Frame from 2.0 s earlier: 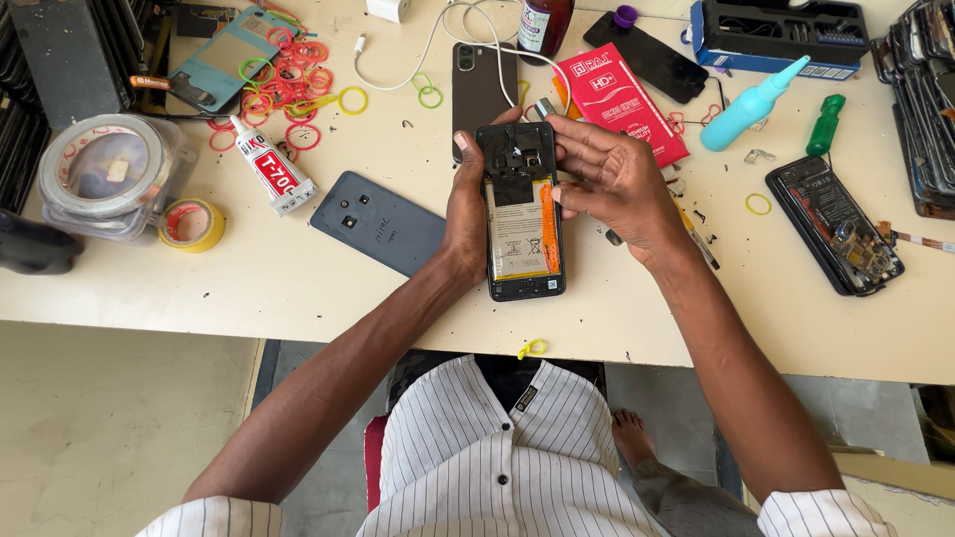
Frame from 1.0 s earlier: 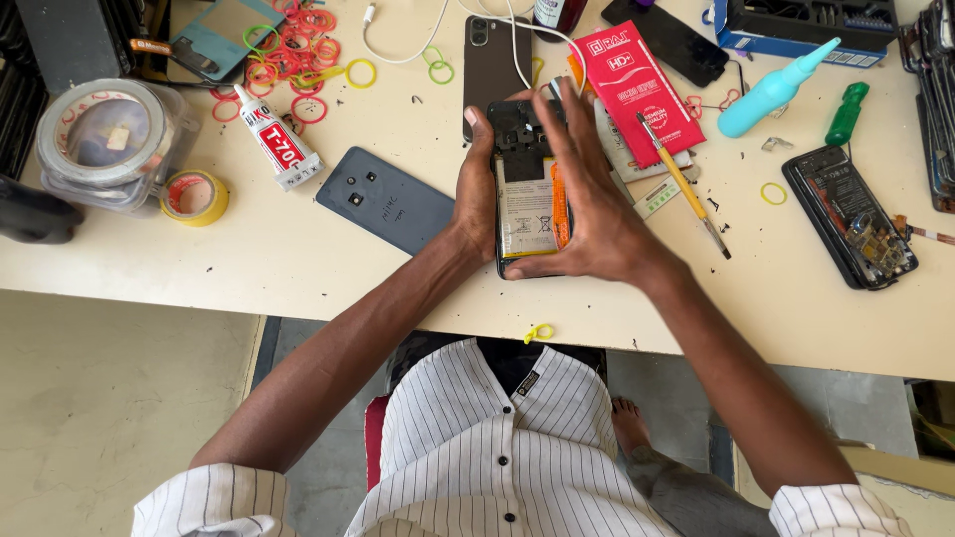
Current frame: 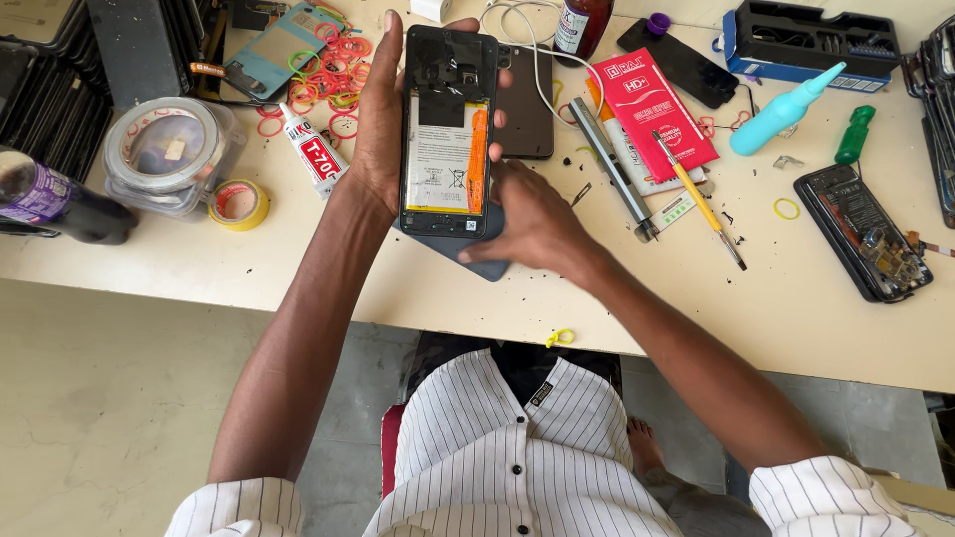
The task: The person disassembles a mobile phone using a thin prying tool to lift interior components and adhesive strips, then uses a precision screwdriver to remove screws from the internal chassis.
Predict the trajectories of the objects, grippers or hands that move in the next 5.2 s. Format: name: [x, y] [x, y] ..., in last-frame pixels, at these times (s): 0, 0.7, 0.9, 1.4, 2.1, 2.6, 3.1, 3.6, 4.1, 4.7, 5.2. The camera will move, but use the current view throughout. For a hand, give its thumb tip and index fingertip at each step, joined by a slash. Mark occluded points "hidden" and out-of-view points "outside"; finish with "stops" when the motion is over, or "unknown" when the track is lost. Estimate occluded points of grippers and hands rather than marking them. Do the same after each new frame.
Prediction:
opened black phone with exposed battery: [448, 133] [480, 142] [489, 151] [529, 200] [536, 214] [517, 222] [525, 232] stops
blue-grey phone back cover: [448, 239] [573, 188] [574, 228] [582, 259] stops
silver electric precision screwdriver: [612, 169] [612, 169] [612, 169] [612, 169] [605, 160] [613, 152] [617, 145] [716, 131] [704, 147] stops
left hand: [379, 18]/[477, 20] [417, 21]/[523, 27] [429, 36]/[529, 44] [500, 102]/[567, 112] [506, 118]/[577, 125] [489, 125]/[556, 133] [499, 132]/[562, 146] [549, 176]/[556, 146] stops
right hand: [465, 254]/[472, 185] [587, 205]/[582, 166] [593, 242]/[583, 198] [583, 218]/[585, 196] [600, 166]/[608, 148] [631, 140]/[596, 136] [625, 147]/[595, 134] [679, 134]/[690, 115] [653, 149]/[673, 135] [643, 151]/[664, 137] [644, 149]/[667, 135]

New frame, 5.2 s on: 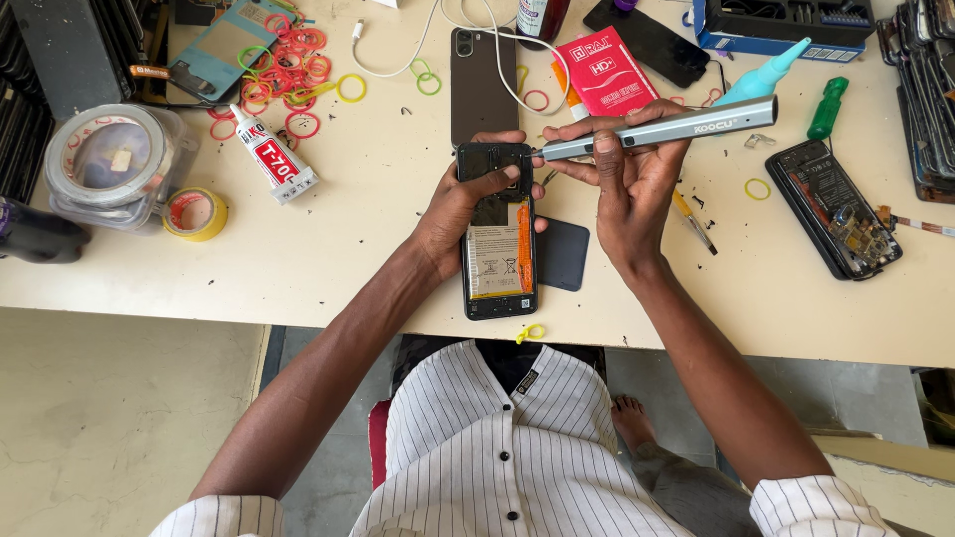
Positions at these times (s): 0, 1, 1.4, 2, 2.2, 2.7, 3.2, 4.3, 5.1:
opened black phone with exposed battery: [497, 231] [499, 233] [498, 232] [498, 232] [500, 232] [500, 232] [499, 232] [453, 249] [480, 230]
silver electric precision screwdriver: [658, 131] [644, 113] [643, 120] [657, 122] [659, 121] [659, 122] [661, 122] [635, 114] [665, 132]
left hand: [517, 173]/[522, 139] [471, 124]/[530, 145] [453, 121]/[527, 143] [448, 122]/[527, 140] [450, 122]/[528, 141] [451, 121]/[529, 141] [449, 122]/[527, 142] [551, 145]/[534, 174] [493, 121]/[543, 162]
right hand: [605, 137]/[628, 121] [590, 126]/[609, 113] [587, 130]/[606, 119] [599, 131]/[622, 120] [602, 132]/[622, 120] [600, 130]/[622, 121] [604, 132]/[626, 119] [609, 116]/[620, 101] [617, 143]/[634, 125]

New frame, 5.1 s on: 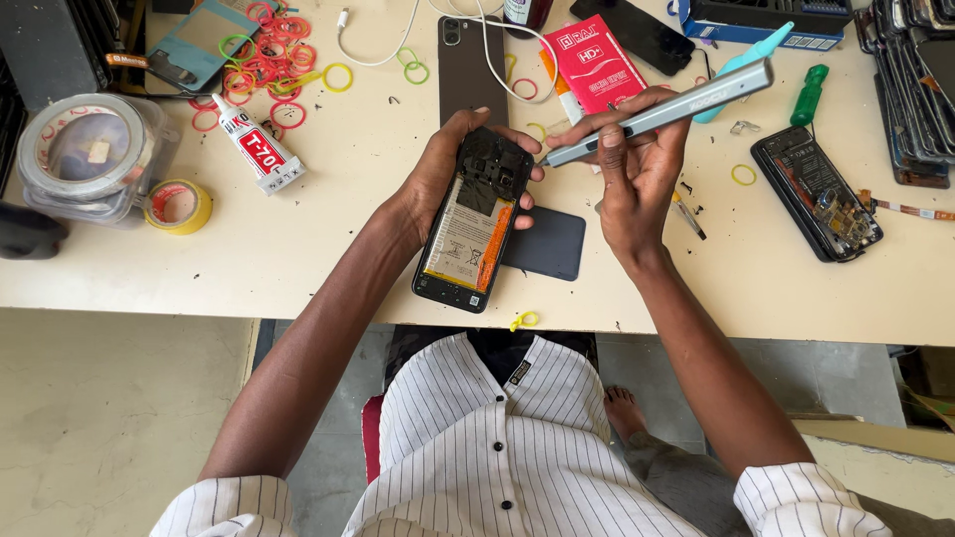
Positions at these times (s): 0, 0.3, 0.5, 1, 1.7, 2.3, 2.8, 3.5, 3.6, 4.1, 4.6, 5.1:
opened black phone with exposed battery: [473, 219] [465, 213] [451, 204] [437, 202] [454, 217] [464, 227] stops
silver electric precision screwdriver: [658, 116] [677, 105] [646, 100] [565, 166] [567, 130] [546, 153] [588, 108] [655, 110] [652, 114] [644, 119] [637, 129] [638, 130]
left hand: [485, 109]/[536, 150] [472, 98]/[532, 140] [449, 86]/[515, 125] [428, 84]/[491, 122] [458, 100]/[519, 142] [465, 104]/[518, 155] [459, 115]/[527, 145] stops
right hand: [610, 129]/[626, 110] [626, 123]/[638, 97] [616, 120]/[609, 101] [540, 242]/[555, 177] [548, 154]/[548, 128] [529, 171]/[535, 159] [575, 133]/[565, 88] [607, 124]/[624, 107] [601, 127]/[618, 112] [592, 131]/[612, 109] [583, 143]/[603, 124] [582, 144]/[603, 124]

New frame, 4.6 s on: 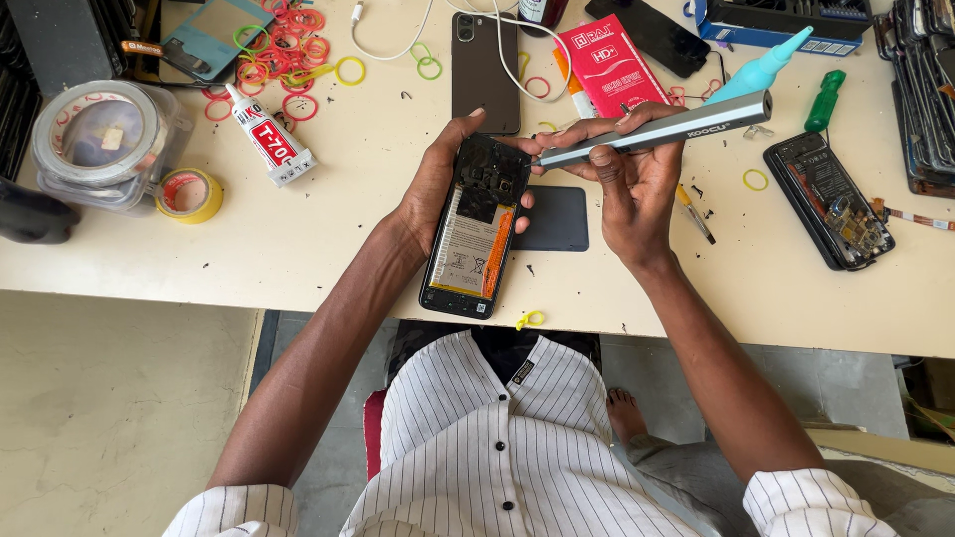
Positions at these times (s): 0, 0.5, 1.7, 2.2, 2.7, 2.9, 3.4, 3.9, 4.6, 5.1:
opened black phone with exposed battery: [476, 227] [476, 226] [469, 246] [474, 238] [473, 203] [480, 209] [496, 219] [498, 221] stops
silver electric precision screwdriver: [654, 133] [654, 134] [657, 102] [652, 105] [704, 103] [706, 118] [691, 138] [680, 141] [664, 139] [660, 132]
left hand: [476, 110]/[537, 148] [476, 111]/[540, 148] [599, 193]/[547, 190] [603, 218]/[543, 182] [510, 76]/[543, 142] [491, 86]/[541, 137] [534, 171]/[547, 142] [534, 157]/[545, 141] [535, 162]/[542, 147] [538, 165]/[543, 154]
right hand: [598, 145]/[618, 126] [597, 146]/[619, 126] [625, 111]/[639, 86] [604, 120]/[638, 65] [666, 110]/[678, 83] [672, 120]/[677, 109] [636, 142]/[663, 128] [621, 142]/[654, 129] [599, 140]/[630, 127] [598, 140]/[625, 120]

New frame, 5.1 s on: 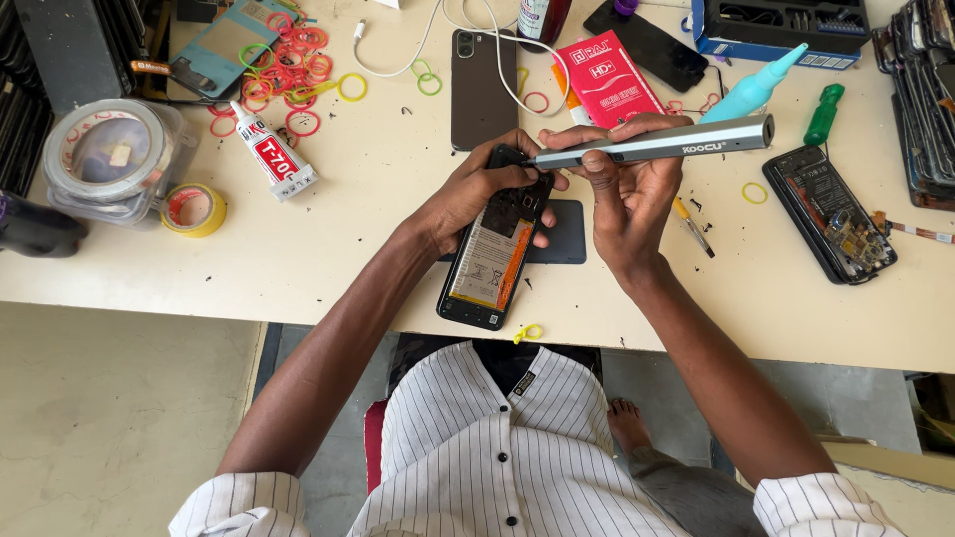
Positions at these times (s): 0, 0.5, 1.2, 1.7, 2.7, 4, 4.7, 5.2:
silver electric precision screwdriver: [652, 146] [662, 149] [656, 152] [654, 155] [654, 153] [603, 165] [569, 188] [569, 188]
left hand: [535, 177]/[540, 167] [466, 99]/[535, 164] [461, 107]/[530, 167] [469, 108]/[531, 168] [522, 189]/[536, 165] [528, 181]/[530, 164] stops
right hand: [592, 154]/[619, 135] [594, 156]/[621, 138] [593, 157]/[617, 141] [593, 160]/[618, 144] [592, 164]/[617, 146] [589, 170]/[602, 150] [655, 182]/[653, 167] [645, 228]/[632, 214]

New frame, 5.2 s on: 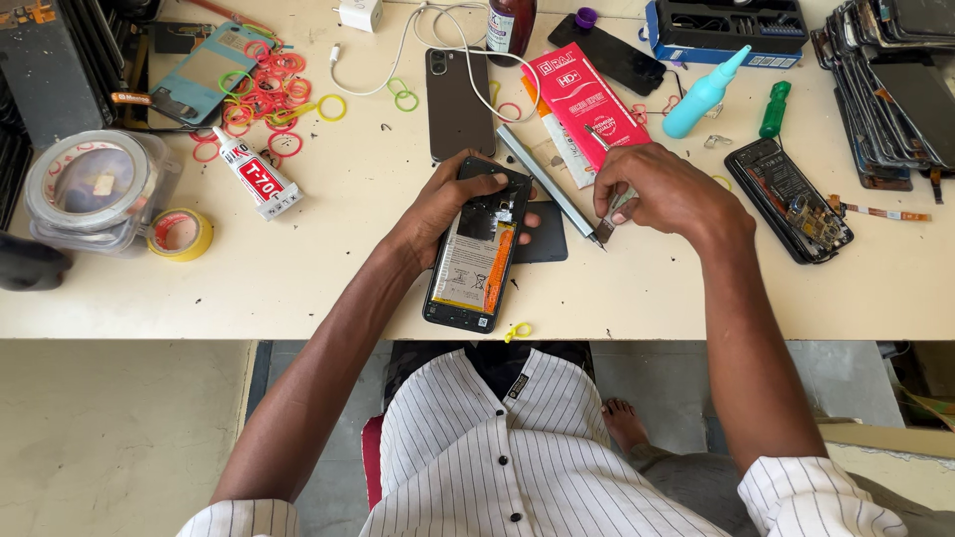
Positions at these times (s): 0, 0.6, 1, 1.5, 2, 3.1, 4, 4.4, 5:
thin flat metal prying tool: [619, 210] [597, 158] [572, 150] [561, 171] [566, 157] [550, 134] stops
left hand: [502, 181]/[496, 168] [508, 178]/[500, 173] [506, 177]/[499, 173] [500, 179]/[496, 172] [498, 182]/[494, 171] [504, 183]/[496, 177] [509, 196]/[509, 181] [510, 191]/[511, 180] [517, 197]/[504, 182]
right hand: [619, 224]/[605, 211] [592, 149]/[591, 120] [574, 155]/[569, 104] [554, 172]/[538, 123] [563, 163]/[550, 124] [516, 173]/[515, 159] [519, 176]/[521, 161] [518, 176]/[520, 160] [521, 187]/[519, 170]

